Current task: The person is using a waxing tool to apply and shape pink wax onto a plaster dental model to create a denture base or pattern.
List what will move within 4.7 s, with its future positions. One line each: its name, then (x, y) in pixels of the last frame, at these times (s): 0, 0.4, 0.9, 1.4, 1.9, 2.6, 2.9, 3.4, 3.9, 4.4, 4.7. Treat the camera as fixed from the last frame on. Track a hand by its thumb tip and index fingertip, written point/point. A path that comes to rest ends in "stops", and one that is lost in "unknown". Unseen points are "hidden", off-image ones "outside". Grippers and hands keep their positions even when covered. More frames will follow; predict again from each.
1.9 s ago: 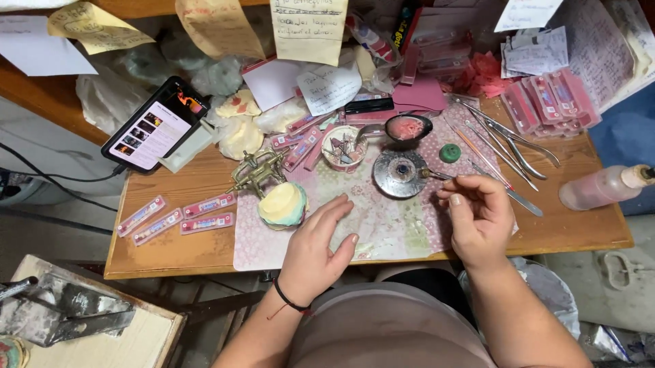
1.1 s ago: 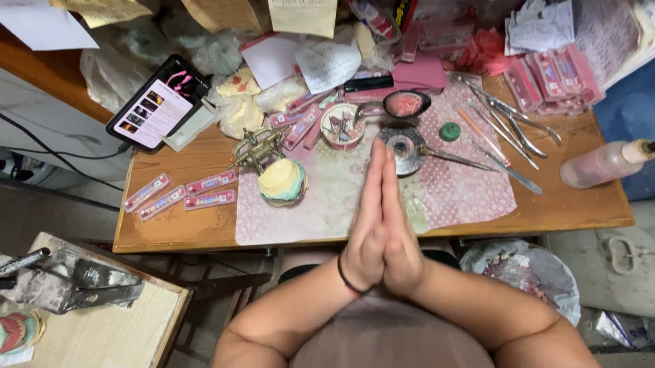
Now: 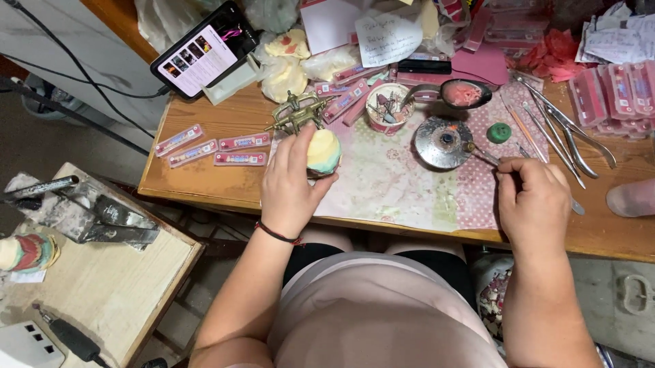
plaster dental model with pink wax on articulator: (320, 151) (329, 166) (376, 178) (379, 174) (374, 163) (368, 165) stops
metal waxing tool: (491, 160) (466, 178) (428, 206) (434, 204) (482, 178) (521, 150) (496, 136) (525, 150) (507, 155) stops
round metal alcohol burner: (443, 142) (443, 142) (443, 142) (443, 142) (447, 139) (448, 121) stops
left hand: (333, 175)/(309, 126) (347, 197)/(319, 132) (390, 206)/(370, 141) (392, 225)/(370, 132) (381, 203)/(363, 123) (374, 205)/(353, 124) (373, 207)/(352, 126) (371, 206)/(352, 131) (369, 206)/(349, 129) (369, 208)/(354, 130) (370, 208)/(355, 131)
right hand: (508, 174)/(504, 170) (531, 176)/(512, 159) (390, 223)/(427, 197) (400, 209)/(430, 196) (446, 173)/(486, 161) (491, 135)/(519, 123) (459, 146)/(494, 121) (548, 153)/(528, 132) (522, 120)/(517, 125) (559, 66)/(558, 56) (549, 73)/(559, 65)

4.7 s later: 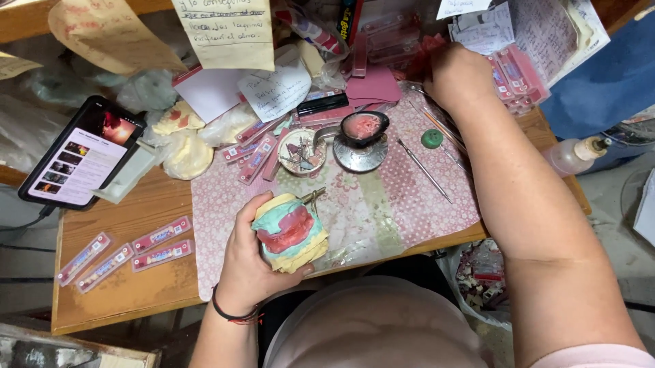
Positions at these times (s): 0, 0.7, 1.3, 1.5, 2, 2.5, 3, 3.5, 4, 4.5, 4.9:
plaster dental model with pink wax on articulator: (290, 232) (291, 232) (254, 233) (183, 241) (222, 245) (254, 249) (257, 249) (279, 249) (288, 236) (300, 221) (299, 219)
metal waxing tool: (424, 171) (424, 171) (424, 171) (424, 171) (424, 171) (424, 171) (424, 171) (414, 168) (422, 162) (408, 186) (410, 152)
left hand: (310, 269)/(268, 198) (310, 269)/(267, 198) (279, 268)/(225, 197) (224, 264)/(136, 221) (263, 261)/(173, 223) (286, 273)/(215, 226) (289, 268)/(225, 224) (299, 271)/(252, 218) (310, 261)/(263, 202) (322, 256)/(277, 182) (322, 253)/(274, 183)
right hand: (434, 78)/(439, 68) (375, 116)/(375, 117) (395, 190)/(395, 187) (315, 310)/(292, 266) (294, 254)/(311, 194) (404, 262)/(435, 210) (575, 224)/(580, 228) (435, 190)/(436, 179) (442, 191)/(437, 179) (404, 182)/(395, 172) (421, 144)/(408, 146)

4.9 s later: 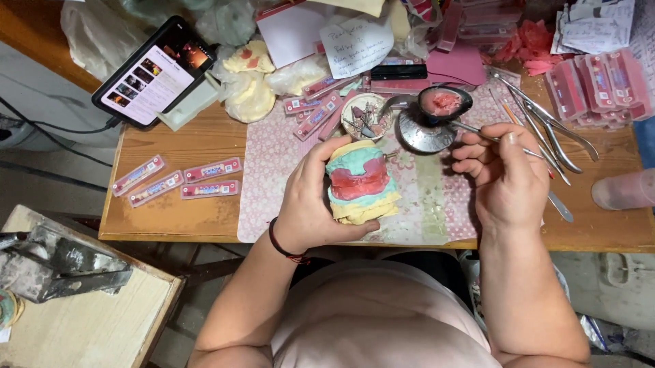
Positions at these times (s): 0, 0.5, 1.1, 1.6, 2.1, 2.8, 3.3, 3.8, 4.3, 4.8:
plaster dental model with pink wax on articulator: (361, 182) (365, 194) (365, 194) (369, 195) (364, 190) (364, 190) (366, 193) stops
left hand: (376, 221)/(345, 140) (378, 229)/(351, 153) (378, 227)/(356, 153) (380, 231)/(356, 156) (378, 229)/(352, 149) (377, 230)/(354, 148) (378, 231)/(354, 153) (375, 235)/(355, 155) (377, 234)/(355, 155) (376, 237)/(350, 154)

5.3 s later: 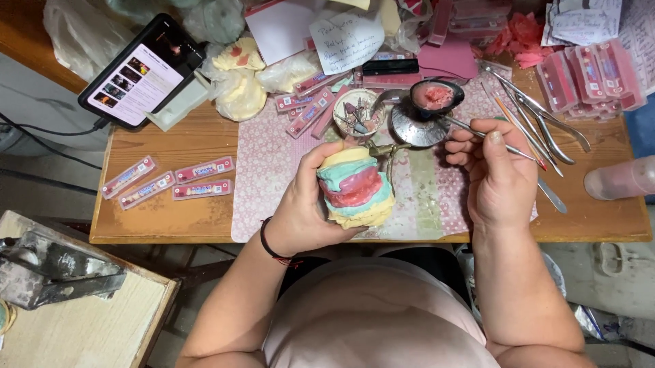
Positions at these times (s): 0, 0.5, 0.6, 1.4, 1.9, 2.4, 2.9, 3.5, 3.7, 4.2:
metal waxing tool: (489, 139) (486, 137) (485, 137) (490, 137) (491, 136) (490, 136) (492, 137) (493, 136) (492, 136) (508, 139)
left hand: (368, 225)/(340, 146) (365, 219)/(336, 144) (367, 221)/(336, 148) (364, 221)/(346, 147) (369, 213)/(344, 147) (371, 216)/(358, 150) (370, 211)/(346, 144) (376, 209)/(342, 145) stops
right hand: (491, 132)/(476, 127) (490, 131)/(475, 126) (490, 131)/(475, 126) (495, 131)/(478, 127) (497, 130)/(478, 126) (499, 129)/(479, 121) (500, 131)/(480, 121) (498, 129)/(478, 126) (499, 129)/(480, 126) (519, 134)/(497, 131)

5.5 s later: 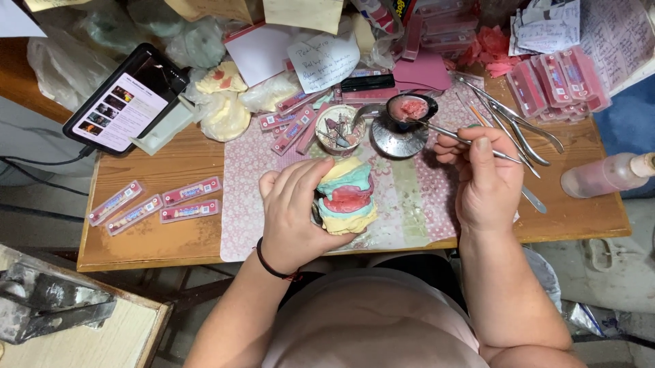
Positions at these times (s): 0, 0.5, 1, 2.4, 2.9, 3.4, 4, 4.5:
metal waxing tool: (468, 142) (474, 142) (472, 141) (475, 140) (477, 143) (481, 142) (473, 142) (472, 142)
right hand: (482, 137)/(464, 132) (489, 137)/(469, 133) (483, 137)/(466, 131) (486, 137)/(470, 131) (489, 139)/(472, 134) (495, 140)/(476, 132) (485, 136)/(468, 133) (484, 136)/(467, 133)

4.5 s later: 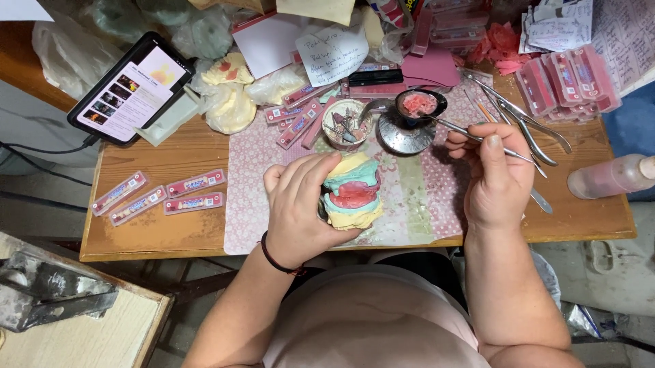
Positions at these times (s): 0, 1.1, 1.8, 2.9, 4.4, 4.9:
metal waxing tool: (481, 139) (428, 218) (479, 141) (471, 140) (481, 140) (433, 202)
right hand: (494, 133)/(476, 130) (436, 223)/(428, 217) (483, 131)/(461, 130) (477, 134)/(460, 130) (490, 134)/(476, 134) (450, 204)/(439, 200)

